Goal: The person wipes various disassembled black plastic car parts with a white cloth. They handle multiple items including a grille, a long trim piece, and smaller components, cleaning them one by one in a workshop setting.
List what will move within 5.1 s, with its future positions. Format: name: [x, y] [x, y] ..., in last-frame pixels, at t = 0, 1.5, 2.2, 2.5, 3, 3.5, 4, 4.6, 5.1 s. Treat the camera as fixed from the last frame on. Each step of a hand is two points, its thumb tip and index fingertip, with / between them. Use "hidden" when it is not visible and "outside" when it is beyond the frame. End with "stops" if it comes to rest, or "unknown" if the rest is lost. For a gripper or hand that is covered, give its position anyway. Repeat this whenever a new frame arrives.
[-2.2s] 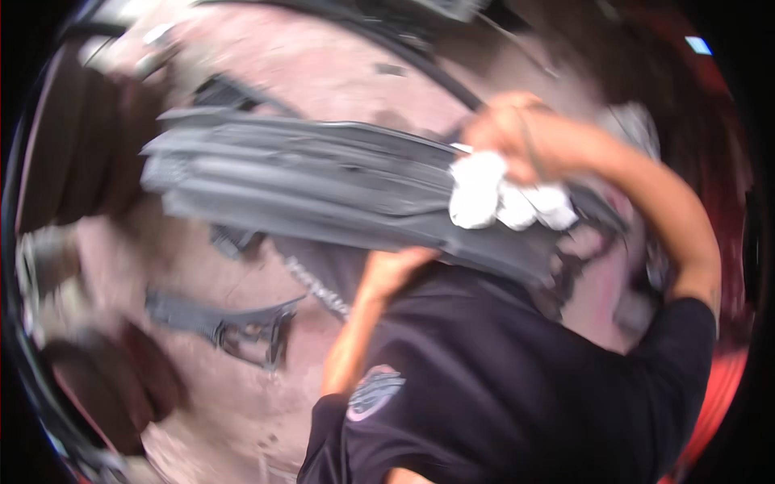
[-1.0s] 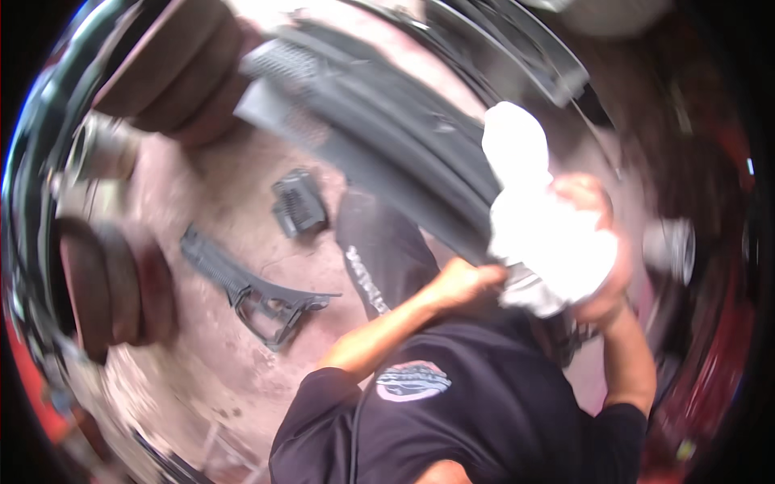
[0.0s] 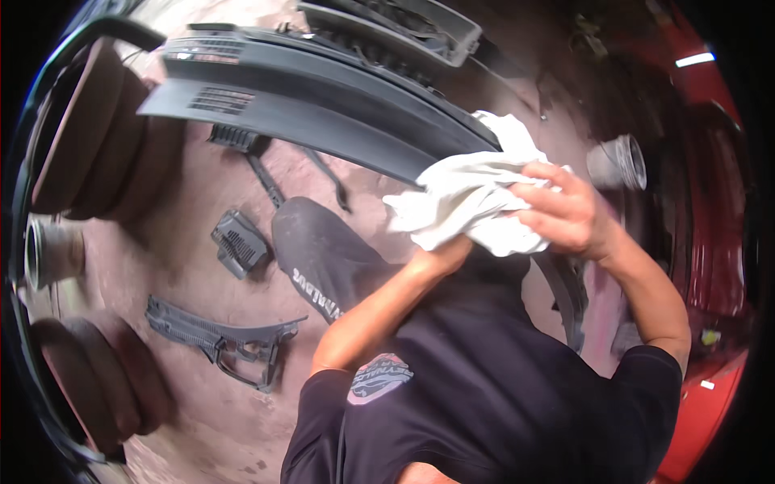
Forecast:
white cloth: [472, 196] [488, 86] [199, 328] [222, 443] [305, 272] [359, 208] [379, 199] [505, 190] [493, 150]
large black cowl grille panel: [363, 121] [360, 43] [98, 356] outside [245, 439] [286, 408] [384, 164] stops
left hand: [495, 197]/[492, 168] [334, 67]/[334, 48] unknown
right hand: [533, 218]/[525, 208] [523, 126]/[501, 97] [190, 336]/[137, 331] [272, 468]/[235, 474] [330, 270]/[308, 271] [395, 201]/[374, 197] [414, 203]/[386, 186] [496, 113]/[474, 106] [397, 98]/[387, 81]

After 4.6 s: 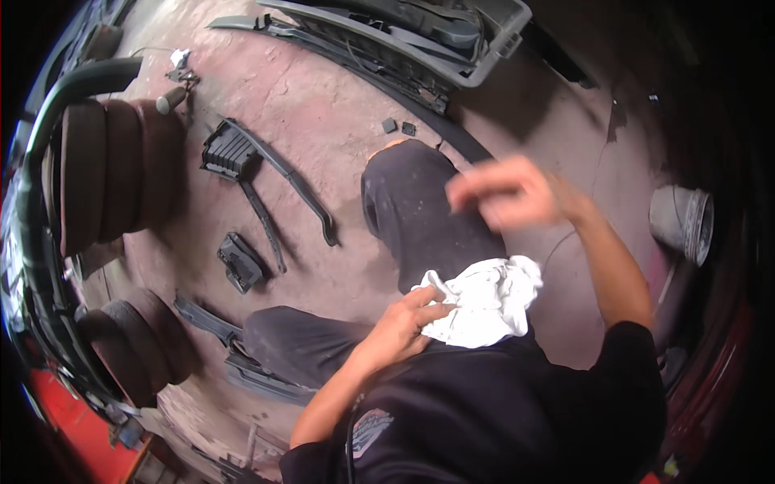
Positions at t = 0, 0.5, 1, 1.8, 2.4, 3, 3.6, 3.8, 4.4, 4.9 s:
white cloth: [482, 302] [482, 251] [470, 241] [448, 250] [448, 250] [448, 250] [331, 187] [195, 163] [211, 96] [181, 117]
black ribbed trim piece: [375, 67] [375, 67] [362, 62] [249, 137] [233, 155] [232, 200] [258, 199] [242, 232] [261, 247] [239, 246]
left hand: [429, 334]/[454, 307] [460, 311]/[450, 273] [455, 307]/[436, 264] [197, 214]/[187, 212] [230, 174]/[229, 158] [202, 209]/[242, 172] [214, 220]/[256, 182] [245, 223]/[245, 203] [324, 324]/[279, 259] [241, 273]/[247, 227]
right hand: [491, 214]/[461, 194] [413, 100]/[401, 78] [416, 100]/[397, 78] [377, 180]/[329, 153] [343, 207]/[308, 186] [351, 249]/[321, 217] [313, 254]/[269, 240] [213, 188]/[205, 181] [188, 87]/[185, 86] [186, 153]/[178, 130]

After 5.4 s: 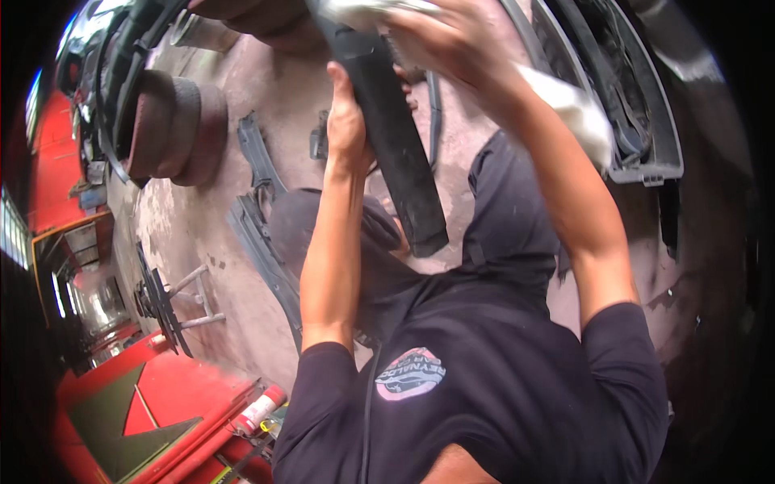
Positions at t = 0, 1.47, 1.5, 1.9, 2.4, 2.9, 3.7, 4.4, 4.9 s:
white cloth: [539, 97] [477, 169] [483, 165] [375, 77] [395, 92] [510, 133] [644, 208] [599, 283] [570, 290]
black ribbed trim piece: [381, 103] [346, 109] [348, 112] [375, 122] [380, 122] [429, 95] [650, 95] [655, 114] [655, 114]
black ribbed trim piece: [603, 70] [603, 70] [603, 70] [603, 70] [603, 70] [603, 70] [603, 70] [581, 35] [591, 39]
left hand: [327, 64]/[385, 59] [291, 76]/[336, 52] [292, 77]/[338, 54] [324, 72]/[370, 58] [335, 71]/[376, 56] [405, 52]/[414, 38] [652, 122]/[626, 72] [585, 33]/[555, 16] [574, 9]/outside
right hand: [391, 25]/[379, 8] [467, 159]/[467, 149] [485, 149]/[483, 139] [385, 114]/[359, 83] [408, 134]/[379, 98] [524, 99]/[514, 81] [661, 200]/[663, 188] [606, 286]/[611, 284] [578, 290]/[585, 279]

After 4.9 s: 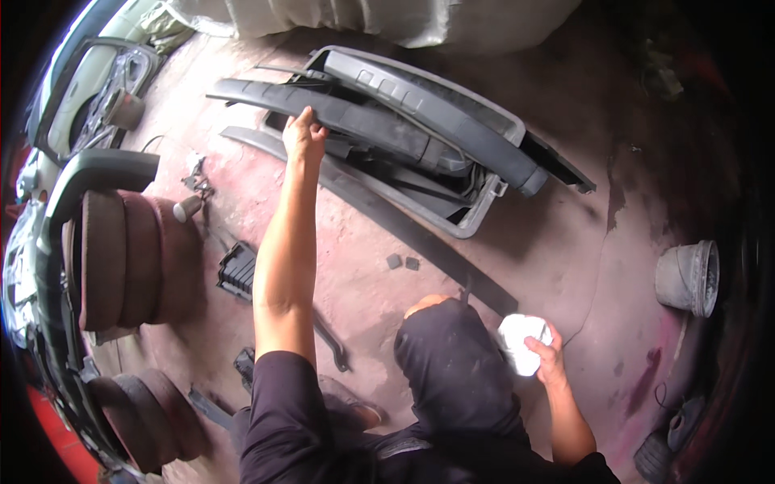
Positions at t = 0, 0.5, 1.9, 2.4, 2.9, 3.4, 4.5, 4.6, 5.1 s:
white cloth: [523, 341] [385, 274] [222, 295] [180, 392] [400, 314] [421, 300] [473, 257] [472, 237] [506, 213]
black ribbed trim piece: [345, 116] [255, 268] [313, 393] [131, 380] [306, 373] [316, 358] [331, 184] [350, 168] [397, 175]
left hand: [309, 108]/[296, 109] [216, 252]/[231, 222] [293, 361]/[251, 320] [98, 417]/[115, 368] [191, 424]/[196, 403] [206, 411]/[209, 393] [330, 171]/[324, 174] [360, 161]/[344, 170] [373, 211]/[368, 194]
right hand: [527, 341]/[528, 319] [404, 303]/[386, 247] [200, 304]/[189, 276] [206, 414]/[166, 410] [380, 352]/[388, 328] [426, 320]/[431, 310] [463, 283]/[478, 229] [466, 255]/[474, 207] [512, 220]/[515, 206]

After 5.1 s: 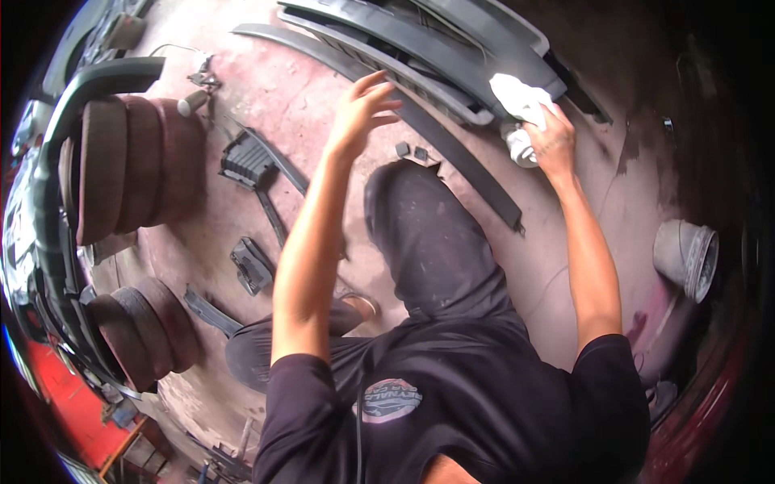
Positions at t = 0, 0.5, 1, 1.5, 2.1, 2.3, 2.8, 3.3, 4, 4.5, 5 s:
white cloth: [521, 111] [471, 175] [495, 217] [476, 206] [348, 170] [275, 221] [384, 144] [275, 221] [237, 348] [161, 323] hidden
black ribbed trim piece: [418, 46] [386, 32] stops
long curved black trim strip: [418, 119] [376, 89] [382, 116] [225, 73] [109, 224] [129, 301] [180, 373] [201, 410] [221, 404] [131, 386] hidden
left hand: [388, 86]/[383, 75] [316, 204]/[318, 196] [361, 84]/[350, 100] [187, 29]/[194, 27] [116, 323]/[122, 233] [150, 359]/[146, 296] [181, 420]/[172, 383] [195, 416]/[187, 389] [213, 408]/[203, 385] [121, 398]/[116, 378] unknown
right hand: [526, 119]/[530, 106] [460, 175]/[466, 144] [489, 228]/[494, 183] [489, 213]/[481, 167] [349, 214]/[342, 180] [277, 263]/[274, 228] [406, 150]/[395, 134] [295, 207]/[263, 205] [274, 355]/[241, 359] [219, 346]/[151, 327] unknown

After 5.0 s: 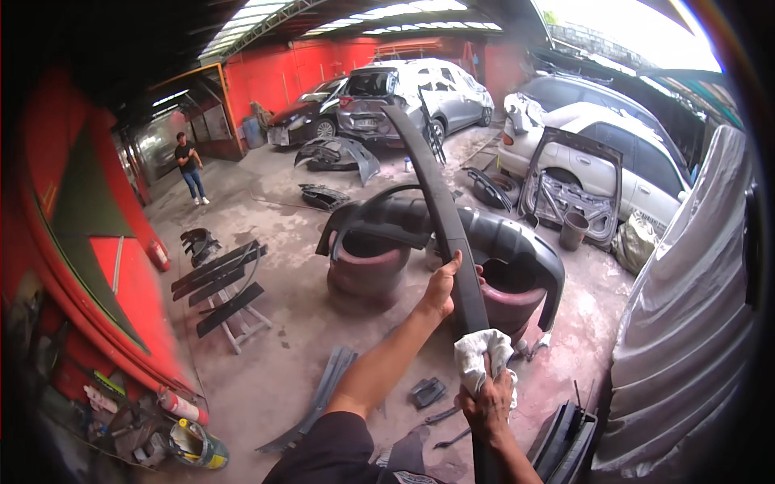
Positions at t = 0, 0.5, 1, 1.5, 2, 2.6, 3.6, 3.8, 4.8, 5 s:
white cloth: [484, 359] [466, 374] [353, 401] [330, 410] [248, 346] [230, 296] [201, 247] [213, 290] [229, 240] [229, 258]
long curved black trim strip: [454, 248] [413, 238] [301, 270] [270, 288] [223, 246] [215, 228] [200, 233] [205, 248] [251, 192] [234, 178]
left hand: [458, 251]/[477, 265] [422, 235]/[449, 250] [306, 282]/[321, 282] [266, 314]/[281, 316] [222, 283]/[228, 284] [220, 252]/[227, 254] [200, 229]/[208, 230] [197, 221]/[207, 223] [234, 224]/[253, 226] [217, 207]/[239, 207]
right hand: [462, 399]/[487, 357] [450, 410]/[471, 376] [337, 423]/[354, 409] [318, 441]/[327, 409] [239, 369]/[245, 341] [225, 309]/[226, 300] [194, 255]/[197, 254] [203, 298]/[208, 298] [224, 251]/[232, 232] [222, 265]/[233, 252]

